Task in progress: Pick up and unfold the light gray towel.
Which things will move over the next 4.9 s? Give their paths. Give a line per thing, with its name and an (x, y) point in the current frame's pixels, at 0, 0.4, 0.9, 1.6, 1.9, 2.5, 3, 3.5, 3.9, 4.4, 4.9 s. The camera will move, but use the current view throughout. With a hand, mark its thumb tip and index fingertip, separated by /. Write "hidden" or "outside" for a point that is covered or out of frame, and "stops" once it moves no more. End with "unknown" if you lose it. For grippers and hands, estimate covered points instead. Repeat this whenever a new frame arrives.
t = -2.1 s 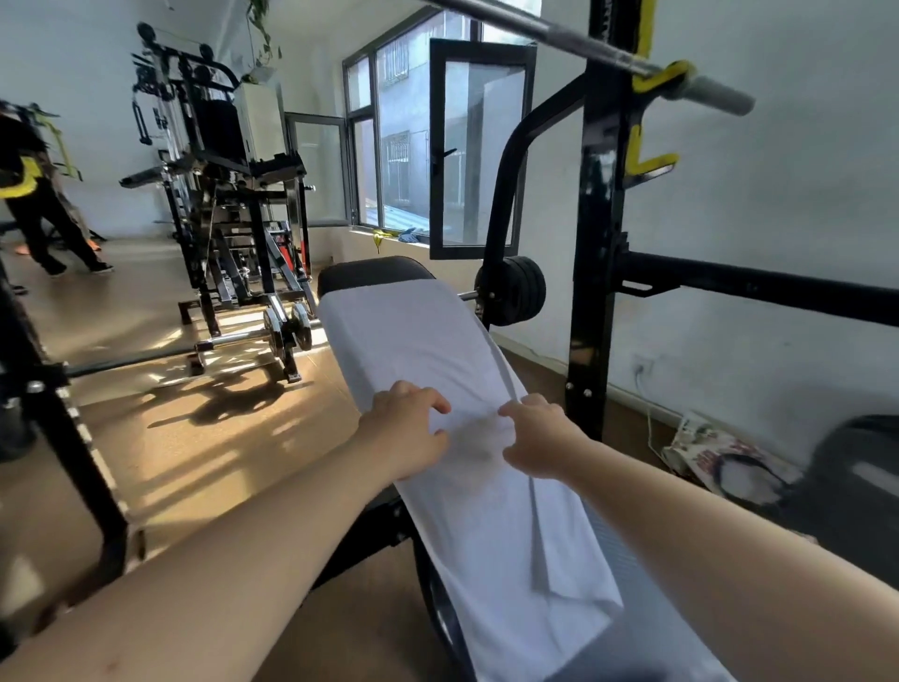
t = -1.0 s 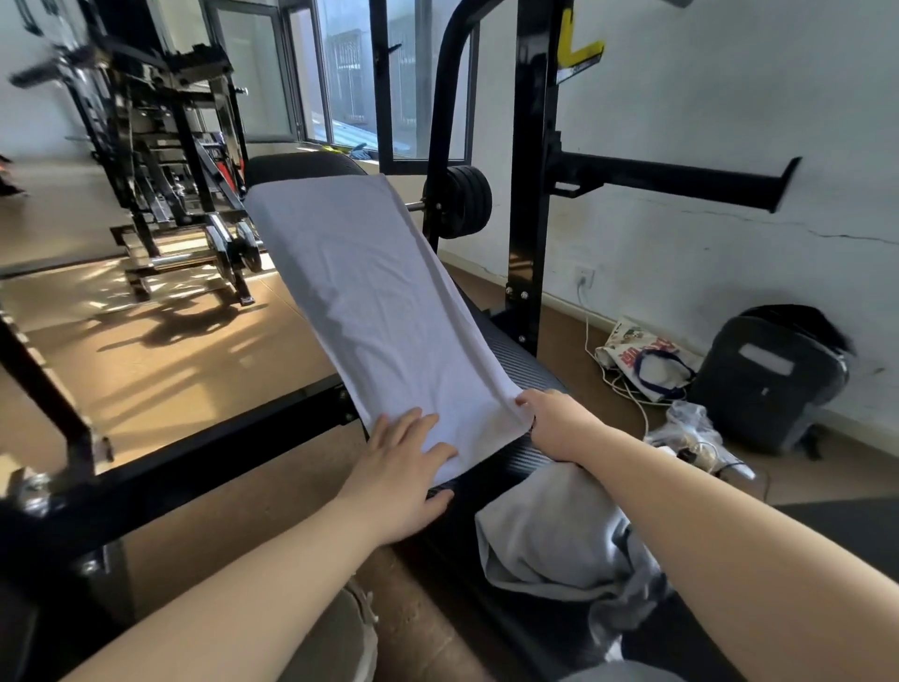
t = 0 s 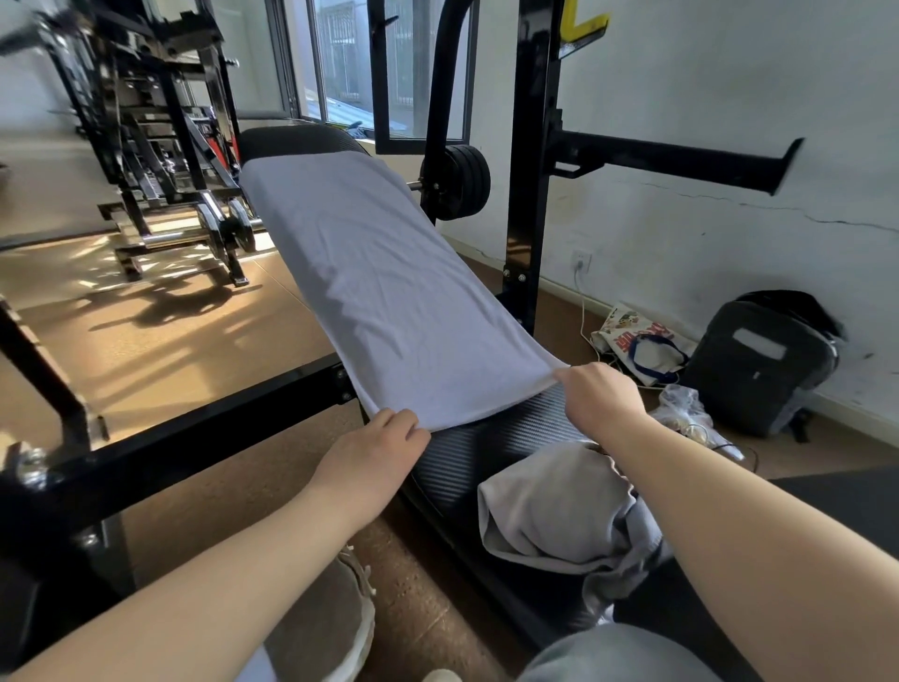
light gray towel: (393, 295) (400, 309) (413, 327) (393, 301) (388, 293) (367, 266) (361, 263) (368, 270) (366, 269) (348, 257) (295, 222)
left hand: (379, 474)/(408, 448) (430, 467)/(439, 462) (452, 477)/(460, 476) (362, 348)/(377, 348) (319, 301)/(337, 301) (268, 226)/(284, 222) (241, 194)/(255, 186) (271, 204)/(271, 205) (271, 209)/(273, 210) (226, 183)/(230, 189) (135, 143)/(137, 147)
right hand: (587, 391)/(563, 382) (595, 413)/(572, 409) (606, 414)/(590, 420) (559, 299)/(546, 299) (517, 256)/(511, 254) (448, 188)/(444, 186) (413, 154)/(405, 157) (396, 187)/(399, 187) (388, 185)/(380, 179) (387, 148)/(387, 150) (376, 100)/(380, 102)

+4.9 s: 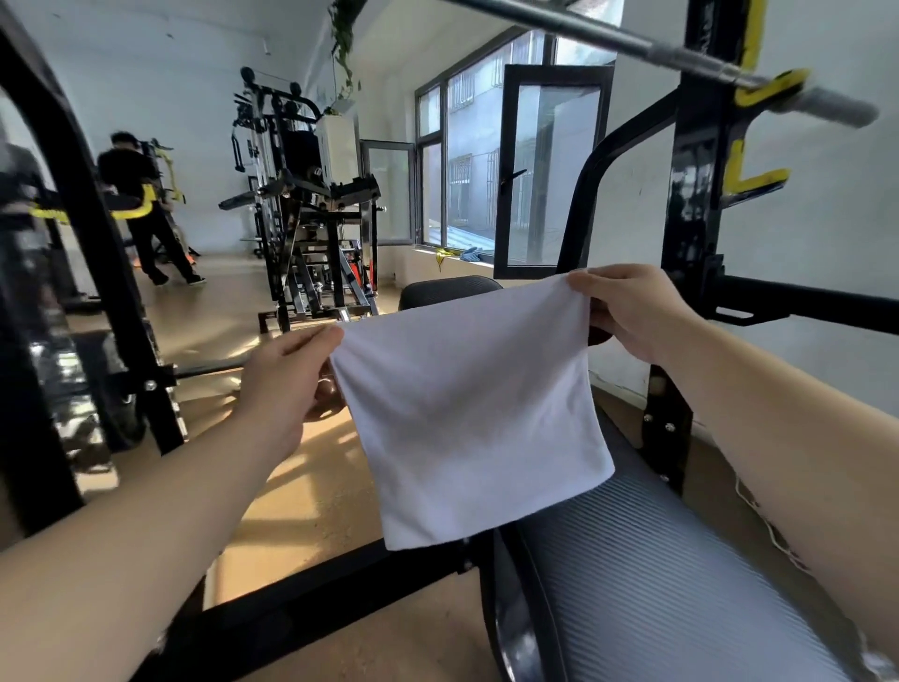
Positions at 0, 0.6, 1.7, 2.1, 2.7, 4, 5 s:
light gray towel: (475, 408) (350, 533) outside outside outside outside outside
left hand: (339, 327)/(339, 331) (136, 436)/(135, 427) (94, 636)/(104, 619) outside/(153, 674) outside/(263, 675) outside/(290, 677) outside
right hand: (568, 279)/(569, 279) (491, 370)/(488, 364) (395, 548)/(399, 545) (384, 603)/(387, 611) (326, 662)/(332, 671) outside outside

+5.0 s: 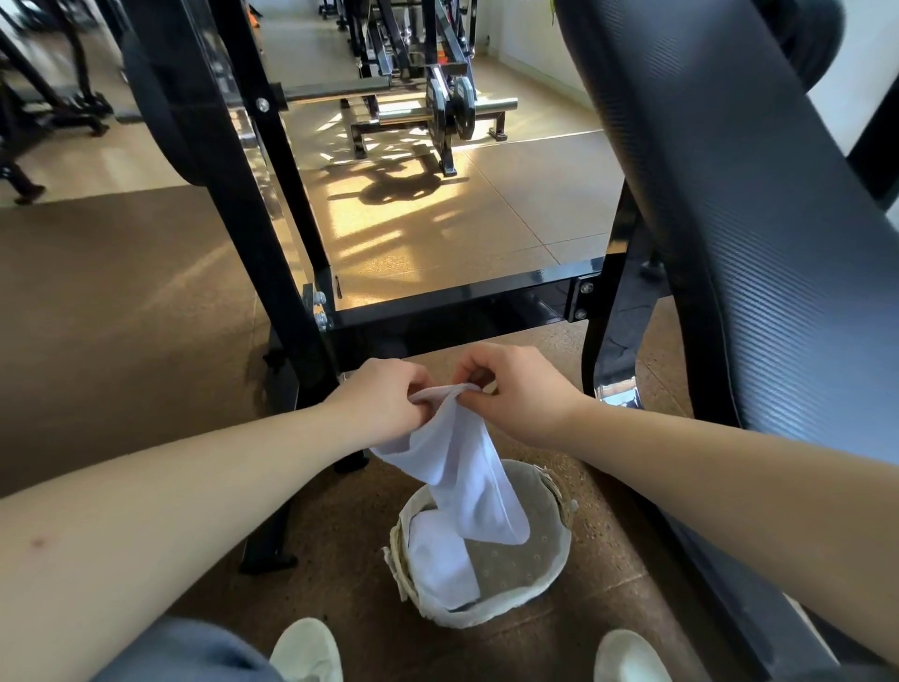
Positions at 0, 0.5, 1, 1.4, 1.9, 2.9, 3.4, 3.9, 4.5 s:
light gray towel: (461, 457) (459, 451) (483, 458) (473, 457) (470, 471) (463, 466) (466, 469) (458, 456) (457, 443)
left hand: (430, 402)/(436, 398) (390, 402)/(392, 401) (407, 419)/(405, 433) (409, 399)/(409, 387) (423, 398)/(415, 386) (405, 410)/(398, 419) (399, 415)/(418, 425) (421, 412)/(416, 409) (421, 404)/(424, 377)
right hand: (461, 389)/(454, 382) (486, 400)/(479, 395) (497, 396)/(489, 393) (481, 399)/(476, 396) (469, 405)/(463, 400) (492, 417)/(482, 415) (506, 414)/(493, 412) (515, 400)/(513, 398) (512, 386)/(510, 384)

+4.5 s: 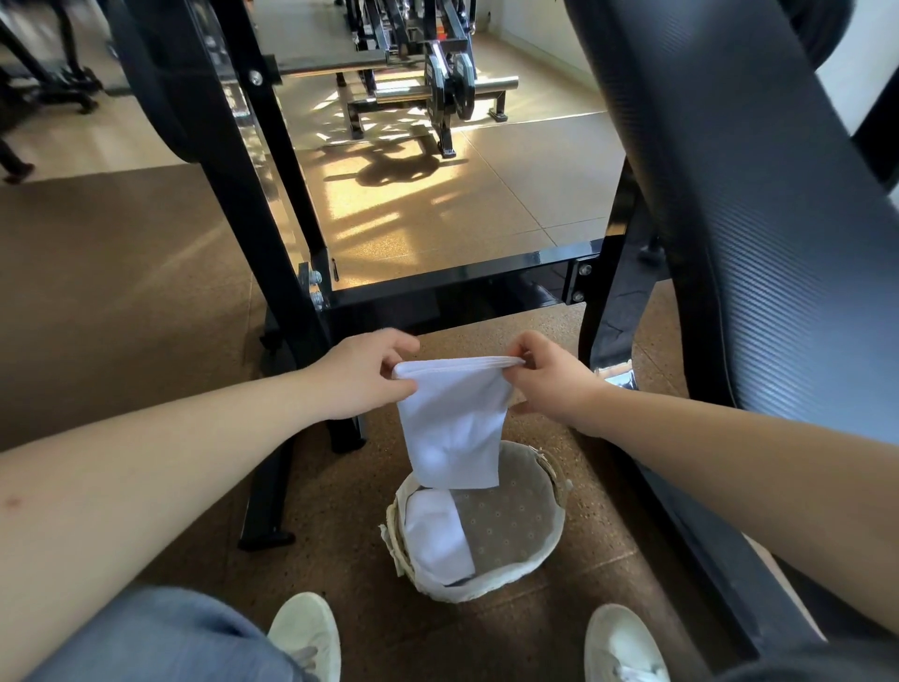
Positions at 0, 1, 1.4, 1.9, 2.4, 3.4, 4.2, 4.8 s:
light gray towel: (452, 420) (453, 407) (456, 389) (459, 400) (456, 413) (451, 396) (455, 381) (455, 376)
left hand: (417, 382)/(421, 356) (423, 357)/(405, 331) (422, 378)/(432, 339) (419, 376)/(430, 351) (416, 378)/(410, 364) (407, 325)/(386, 310) (426, 388)/(431, 321) (403, 365)/(428, 319)
right hand: (508, 365)/(506, 363) (504, 367)/(517, 328) (493, 376)/(488, 342) (508, 374)/(494, 347) (499, 386)/(498, 375) (498, 347)/(512, 322) (482, 396)/(475, 340) (514, 369)/(490, 340)

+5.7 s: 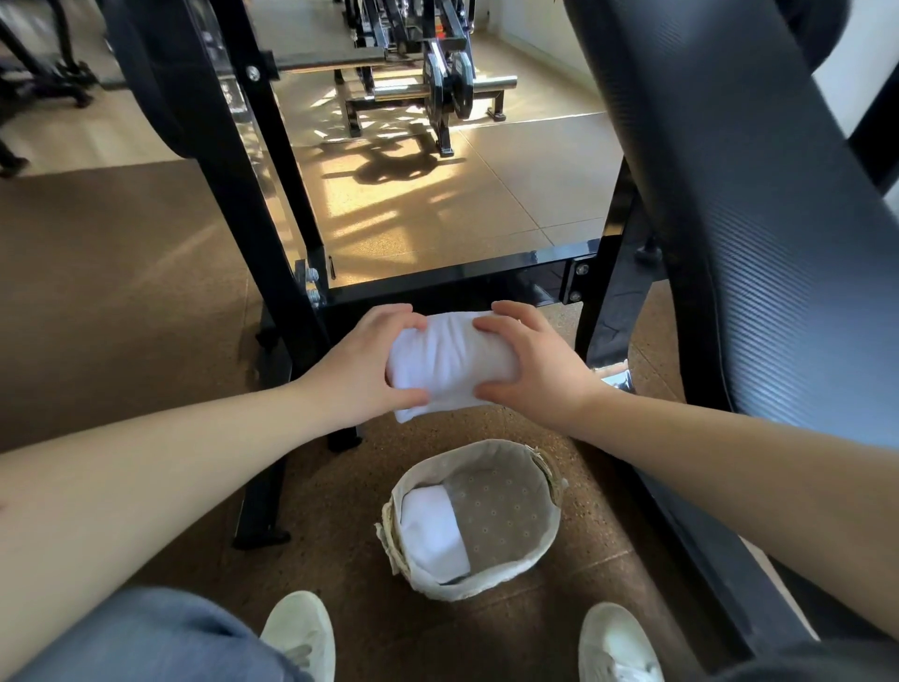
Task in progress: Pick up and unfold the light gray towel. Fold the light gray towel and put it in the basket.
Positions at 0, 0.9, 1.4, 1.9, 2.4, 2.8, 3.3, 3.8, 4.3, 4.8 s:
light gray towel: (449, 363) (470, 325) (445, 348) (475, 386) (518, 447) (510, 488) (512, 505) (516, 503) (518, 504) (523, 498)
left hand: (431, 394)/(426, 317) (459, 350)/(440, 310) (444, 331)/(402, 304) (472, 384)/(463, 312) (532, 460)/(502, 373) (520, 493)/(489, 424) (522, 497)/(485, 445) (522, 508)/(498, 458) (525, 504)/(500, 459) (528, 498)/(503, 452)
right hand: (477, 388)/(478, 316) (502, 358)/(510, 322) (456, 405)/(458, 380) (492, 434)/(492, 332) (538, 498)/(525, 391) (550, 530)/(523, 442) (537, 498)/(539, 458) (541, 500)/(529, 449) (545, 498)/(528, 451) (543, 490)/(533, 440)

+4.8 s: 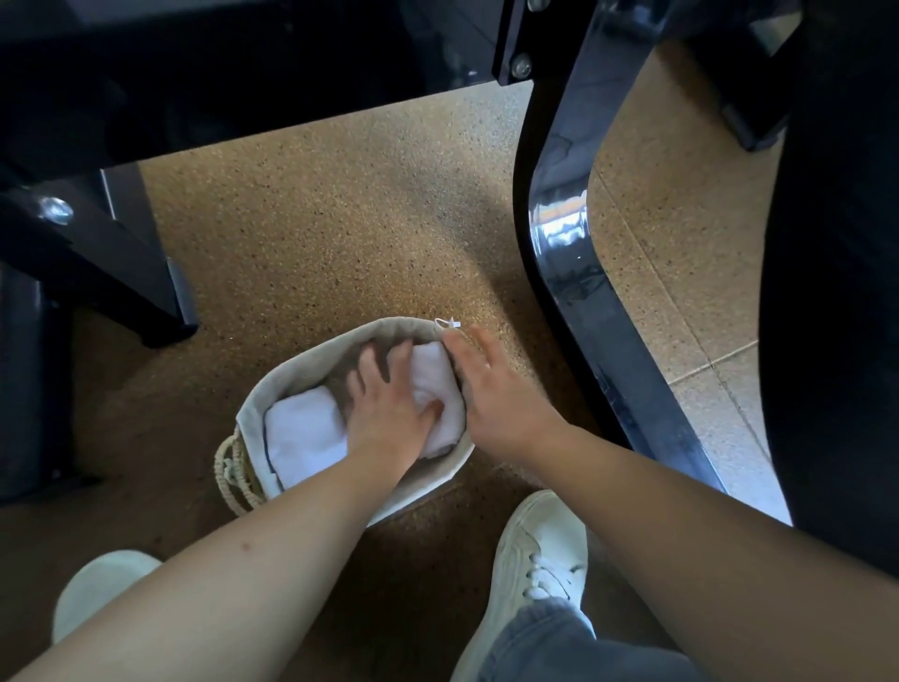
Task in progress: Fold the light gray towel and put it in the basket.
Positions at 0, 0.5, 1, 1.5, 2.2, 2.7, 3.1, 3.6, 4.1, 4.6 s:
left hand: (440, 398)/(404, 339) (447, 432)/(451, 357) (456, 427)/(447, 351) (440, 412)/(429, 351) (455, 397)/(459, 261) outside outside outside unknown
right hand: (457, 397)/(445, 326) (451, 409)/(455, 331) (458, 411)/(461, 334) (457, 410)/(472, 324) (511, 397)/(524, 194) unknown

